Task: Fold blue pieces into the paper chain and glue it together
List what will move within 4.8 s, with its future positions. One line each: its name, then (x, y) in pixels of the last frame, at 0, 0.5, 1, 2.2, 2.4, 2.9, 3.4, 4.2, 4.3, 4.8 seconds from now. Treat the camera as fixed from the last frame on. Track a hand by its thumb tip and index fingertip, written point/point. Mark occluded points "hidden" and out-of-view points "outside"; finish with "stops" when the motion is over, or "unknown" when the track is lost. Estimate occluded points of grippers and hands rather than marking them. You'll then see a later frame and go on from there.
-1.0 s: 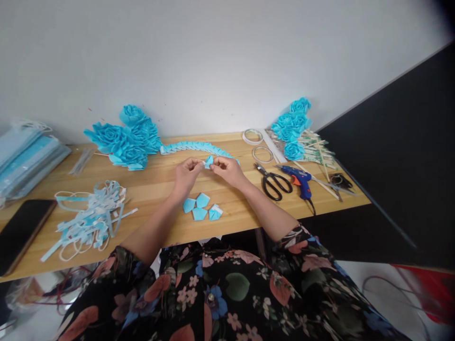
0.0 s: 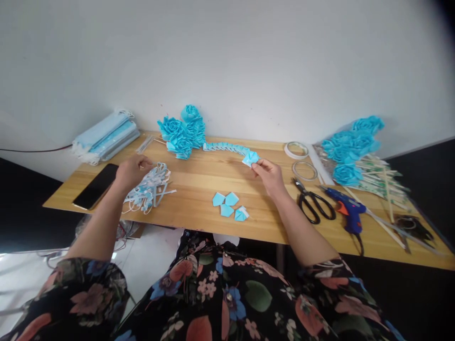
curved chain of folded blue pieces: (228, 147) (228, 147) (228, 147) (238, 151) (241, 157) (244, 159) (242, 159) (216, 153) stops
folded blue pentagon piece: (250, 158) (251, 159) (248, 161) (285, 153) (283, 154) (287, 154) (283, 155) (280, 156) (281, 156) (277, 158)
left hand: (151, 167)/(149, 167) (238, 164)/(238, 163) (246, 167)/(241, 169) (252, 162)/(256, 151) (258, 163)/(261, 154) (243, 163)/(245, 148) (233, 160)/(238, 148) (222, 164)/(224, 158) (223, 167)/(226, 163) (240, 163)/(248, 159)
right hand: (252, 165)/(254, 170) (253, 165)/(254, 170) (259, 161)/(252, 165) (294, 149)/(293, 154) (292, 151)/(291, 155) (295, 151)/(293, 155) (292, 152)/(291, 156) (289, 153)/(288, 155) (289, 153)/(288, 156) (287, 153)/(284, 158)

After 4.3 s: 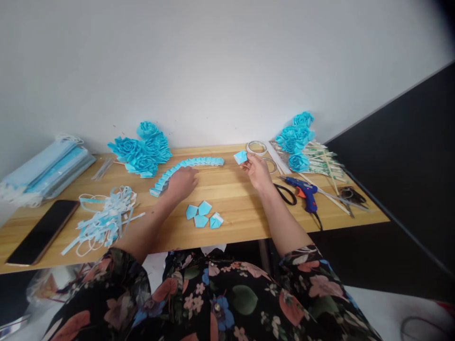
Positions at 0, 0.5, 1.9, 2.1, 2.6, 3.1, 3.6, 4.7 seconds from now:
folded blue pentagon piece: (241, 157) (238, 160) (224, 163) stops
left hand: (193, 177)/(195, 172) (208, 170)/(215, 164) (210, 171)/(215, 170) (210, 171)/(215, 169) (209, 170)/(216, 167) (212, 170)/(218, 167) stops
right hand: (246, 154)/(247, 156) (244, 155)/(244, 159) (227, 159)/(226, 162) (227, 159)/(226, 162) (227, 159)/(225, 163) (227, 159)/(226, 163) (230, 157)/(226, 159) (233, 160)/(223, 157)

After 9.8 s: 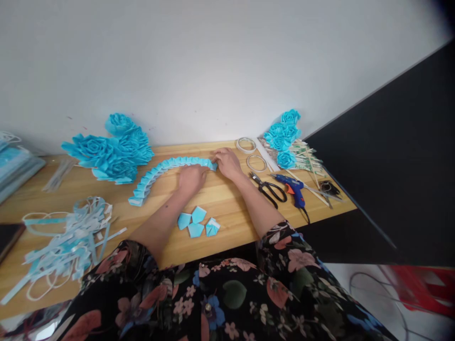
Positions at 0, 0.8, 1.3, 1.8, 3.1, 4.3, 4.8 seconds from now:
folded blue pentagon piece: (212, 227) (212, 227) (212, 227) (212, 227) (212, 227) (211, 217) (216, 196)
left hand: (202, 172)/(208, 170) (202, 172)/(208, 170) (202, 172)/(208, 169) (202, 172)/(208, 169) (196, 165)/(202, 162) unknown
right hand: (221, 159)/(212, 163) (223, 160)/(211, 162) (222, 161)/(211, 162) (225, 160)/(213, 160) (202, 212)/(196, 205) (218, 219)/(215, 219) (224, 196)/(218, 191)

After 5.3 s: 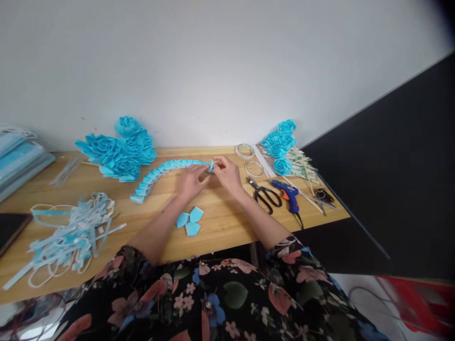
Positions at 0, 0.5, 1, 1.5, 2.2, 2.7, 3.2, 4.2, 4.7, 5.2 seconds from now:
left hand: (209, 175)/(212, 169) (206, 170)/(206, 175) (206, 170)/(205, 175) (205, 170)/(204, 175) (205, 171)/(202, 173) (203, 168)/(199, 172) (206, 171)/(206, 171) (203, 173)/(206, 172) (203, 172)/(206, 173) (200, 164)/(201, 162)
right hand: (215, 166)/(212, 160) (215, 163)/(212, 161) (213, 164)/(213, 172) (217, 162)/(213, 170) (210, 169)/(211, 173) (208, 173)/(213, 177) stops

